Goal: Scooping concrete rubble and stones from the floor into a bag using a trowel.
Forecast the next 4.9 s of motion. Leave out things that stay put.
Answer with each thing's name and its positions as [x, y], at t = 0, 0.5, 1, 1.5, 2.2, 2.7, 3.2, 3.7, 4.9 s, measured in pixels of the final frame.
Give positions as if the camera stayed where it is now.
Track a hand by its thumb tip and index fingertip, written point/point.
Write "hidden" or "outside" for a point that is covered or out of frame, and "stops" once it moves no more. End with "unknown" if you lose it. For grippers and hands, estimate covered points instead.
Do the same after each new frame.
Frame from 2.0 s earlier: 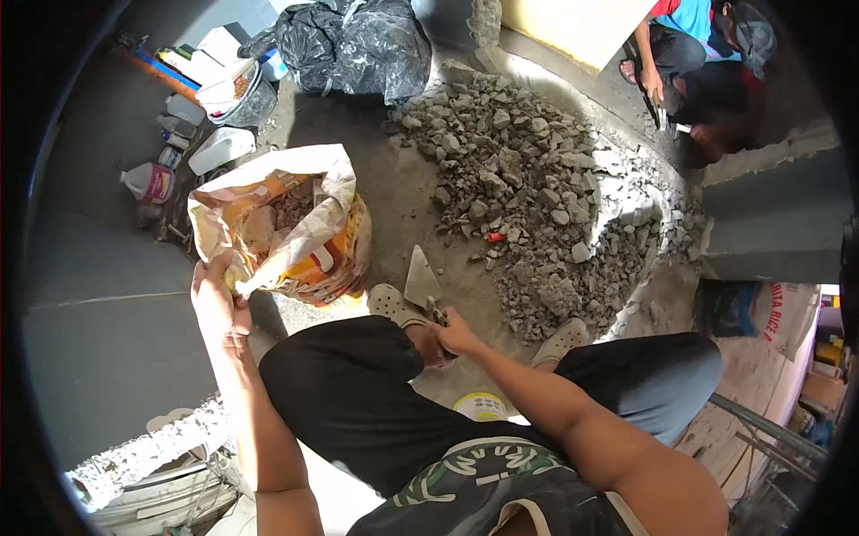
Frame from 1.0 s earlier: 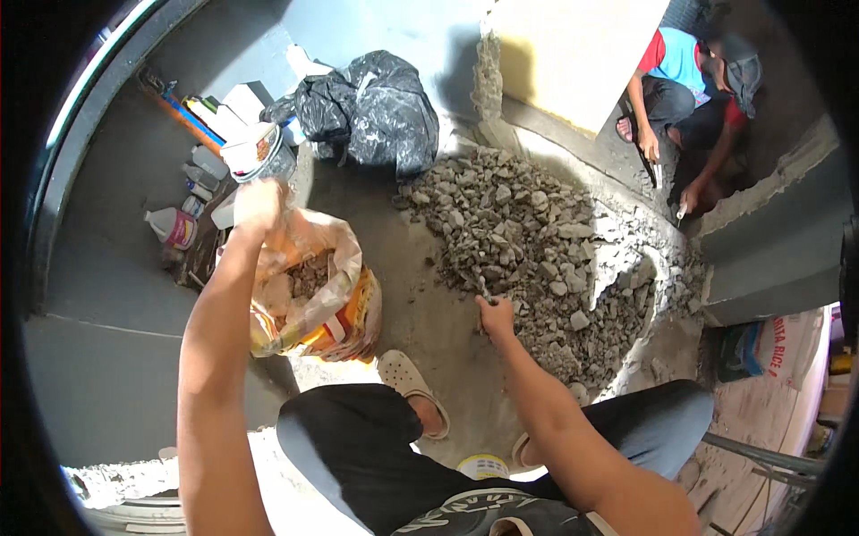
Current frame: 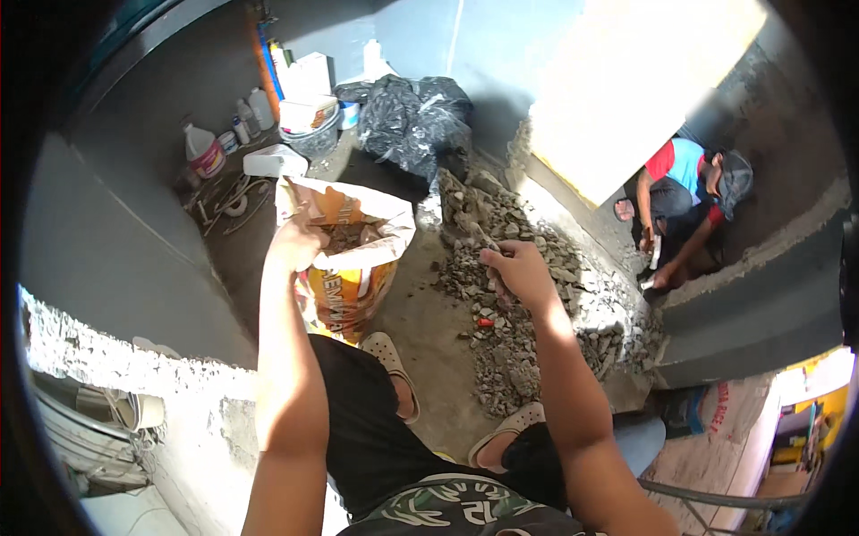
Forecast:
metal trowel with black handle: [470, 224] [367, 229] [398, 214] [469, 197] [446, 281] [467, 270] [488, 224] [361, 234] [400, 294]
orange and white printed sack: [345, 255] [328, 255] [331, 250] [343, 259] [339, 247] [344, 247] [345, 255] [332, 263] [344, 243]
left hand: [307, 240]/[308, 219] [303, 241]/[291, 203] [302, 231]/[295, 200] [301, 232]/[293, 197] [294, 233]/[291, 200] [300, 233]/[300, 196] [311, 229]/[301, 193] [311, 227]/[300, 188] [298, 233]/[289, 195]
right hand: [481, 249]/[486, 263] [391, 246]/[390, 244] [417, 240]/[426, 222] [474, 242]/[479, 250] [453, 289]/[456, 303] [470, 280]/[476, 291] [500, 236]/[513, 251] [397, 253]/[405, 242] [416, 300]/[421, 309]

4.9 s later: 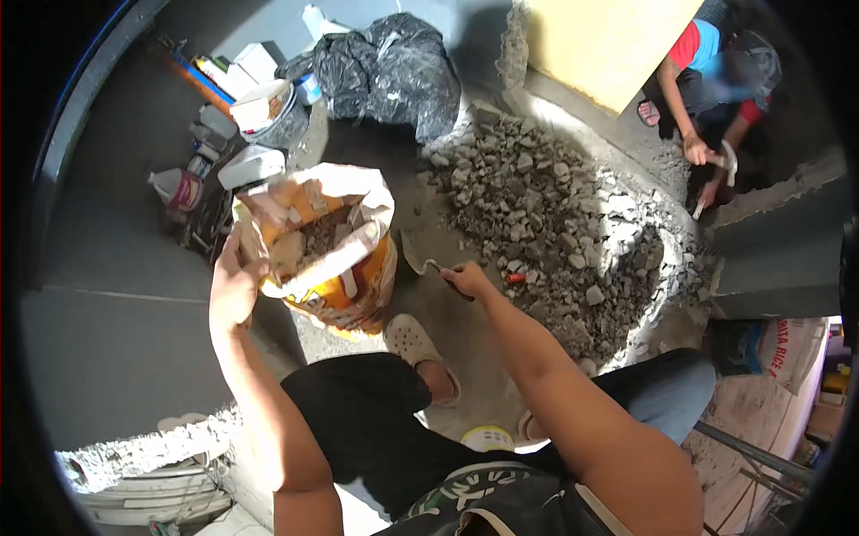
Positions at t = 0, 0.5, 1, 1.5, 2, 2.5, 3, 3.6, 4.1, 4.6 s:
metal trowel with black handle: [420, 264] [463, 240] [408, 122] [442, 130] [468, 51] [561, 225] [560, 316] [565, 318] [565, 332] [531, 396]
orange and white printed sack: [322, 248] [321, 243] [328, 247] [366, 235] [384, 198] [393, 200] [418, 224] [427, 241] [398, 201] [398, 201]
left hand: [264, 262]/[247, 218] [264, 254]/[244, 212] [266, 250]/[266, 247] [297, 224]/[293, 210] [263, 189]/[269, 179] [275, 171]/[279, 165] [330, 141]/[295, 134] [474, 172]/[468, 147] [475, 236]/[468, 198] [500, 237]/[508, 203]
right hand: [439, 268]/[448, 275] [476, 255]/[480, 264] [389, 173]/[399, 173] [428, 194]/[437, 184] [432, 118]/[438, 115] [557, 286]/[573, 282] [566, 357]/[584, 343] [580, 360]/[601, 340] [581, 365]/[595, 359] [561, 399]/[574, 405]

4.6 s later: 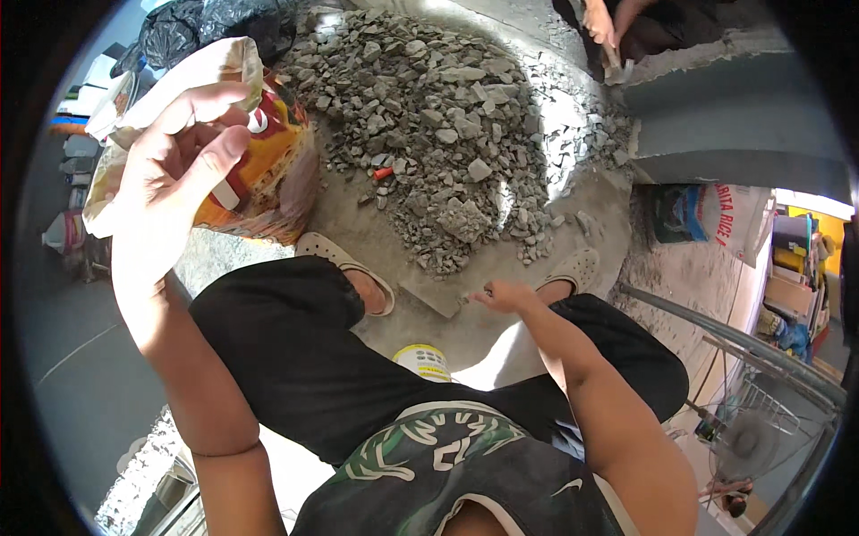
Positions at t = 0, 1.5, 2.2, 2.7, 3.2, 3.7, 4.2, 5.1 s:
metal trowel with black handle: [440, 296] [512, 195] [429, 268] [431, 204] [394, 264] [404, 187] [388, 169] [377, 44]
orange and white printed sack: [248, 154] [248, 154] [248, 154] [248, 154] [248, 154] [248, 154] [216, 157] [238, 141]
small red-orange fragment: [383, 173] [383, 173] [383, 173] [383, 173] [383, 173] [383, 173] [365, 151] [324, 22]
left hand: [234, 134]/[243, 91] [247, 179]/[255, 123] [247, 241]/[246, 160] [251, 238]/[245, 155] [254, 248]/[243, 157] [247, 238]/[241, 147] [90, 168]/[91, 148] [128, 172]/[113, 139]
right hand: [473, 292]/[492, 295] [531, 217]/[541, 236] [458, 276]/[475, 278] [459, 211]/[476, 227] [424, 261]/[444, 263] [428, 188]/[448, 197] [403, 177]/[422, 185] [425, 39]/[473, 50]

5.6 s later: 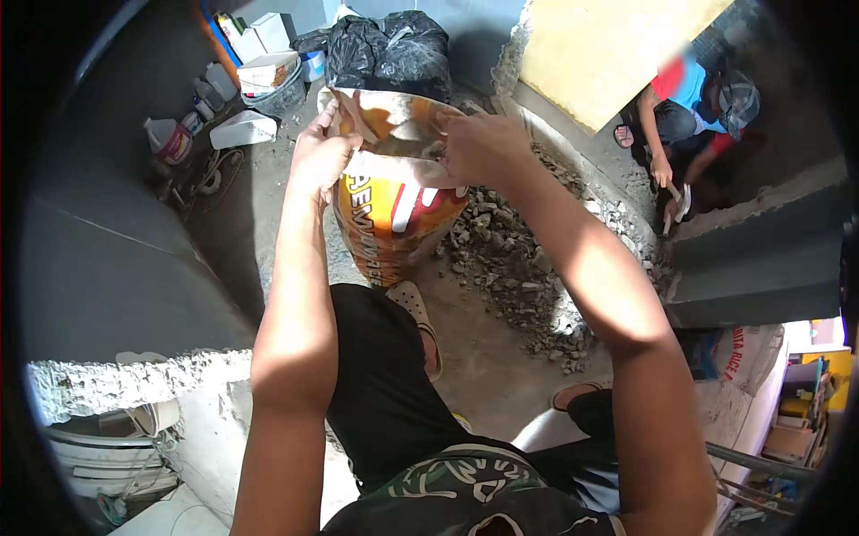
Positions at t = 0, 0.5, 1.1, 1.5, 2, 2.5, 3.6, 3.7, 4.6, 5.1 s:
metal trowel with black handle: [421, 139] [512, 142] [452, 297] [480, 239] [511, 220] [510, 96] [476, 334] [497, 295] [538, 212] [455, 134]
left hand: [351, 135]/[334, 100] [352, 134]/[332, 111] [370, 126]/[343, 112] [373, 129]/[348, 112] [377, 121]/[350, 109] [383, 125]/[357, 108] [372, 125]/[351, 111] [372, 125]/[350, 111] [380, 121]/[359, 107] [386, 122]/[358, 108]
right hand: [448, 144]/[463, 138] [544, 186]/[553, 191] [473, 311]/[485, 319] [487, 243]/[494, 253] [522, 234]/[535, 241] [545, 123]/[568, 133] [494, 359]/[502, 364] [507, 312]/[515, 320] [554, 231]/[567, 238] [496, 168]/[506, 155]

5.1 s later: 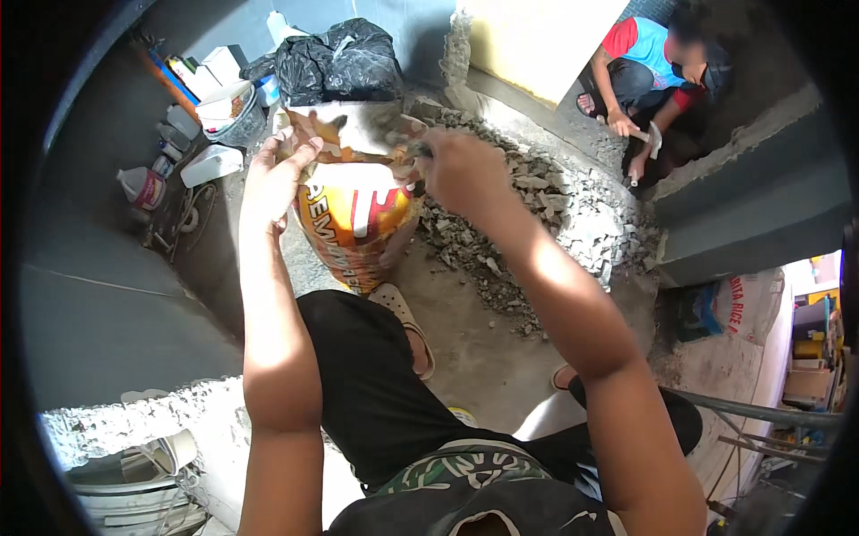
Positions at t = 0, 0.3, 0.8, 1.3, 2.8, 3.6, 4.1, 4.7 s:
metal trowel with black handle: [387, 133] [468, 134] [437, 310] [457, 228] [480, 288] [488, 256] [502, 141] [359, 147]
orange and white printed sack: [354, 194] [347, 192] [355, 184] [358, 175] [358, 187] [362, 183] [354, 191] [346, 192]
left hand: [314, 137]/[292, 129] [283, 160]/[277, 131] [287, 158]/[276, 135] [302, 144]/[286, 129] [295, 136]/[284, 128] [300, 130]/[290, 120] [306, 132]/[302, 120] [299, 153]/[281, 132]
right hand: [432, 157]/[442, 142] [495, 201]/[507, 188] [465, 332]/[469, 319] [460, 235]/[468, 227] [514, 321]/[526, 315] [499, 269]/[511, 269] [535, 174]/[552, 169] [414, 147]/[419, 146]

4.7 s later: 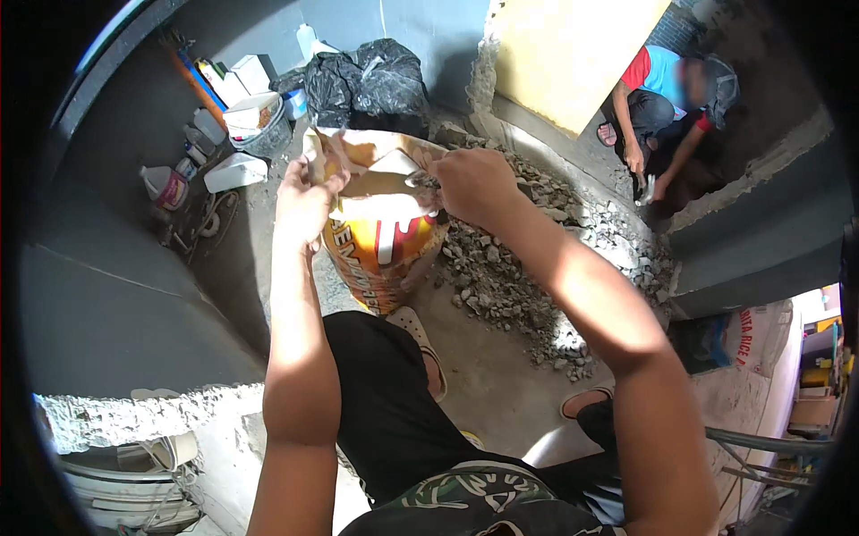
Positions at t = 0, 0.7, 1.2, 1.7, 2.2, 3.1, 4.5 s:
metal trowel with black handle: [396, 174] [515, 271] [486, 281] [489, 255] [520, 161] [493, 358] [535, 214]
orange and white printed sack: [381, 217] [395, 207] [393, 205] [394, 206] [386, 213] [391, 211] [385, 219]
left hand: [338, 175]/[320, 151] [326, 165]/[319, 155] [334, 159]/[320, 154] [339, 157]/[324, 154] [343, 158]/[332, 150] [329, 159]/[319, 158] [340, 158]/[324, 153]
right hand: [449, 178]/[454, 177] [533, 310]/[540, 305] [501, 294]/[511, 291] [500, 266]/[513, 265] [554, 179]/[569, 176] [521, 381]/[530, 376] [568, 244]/[581, 240]

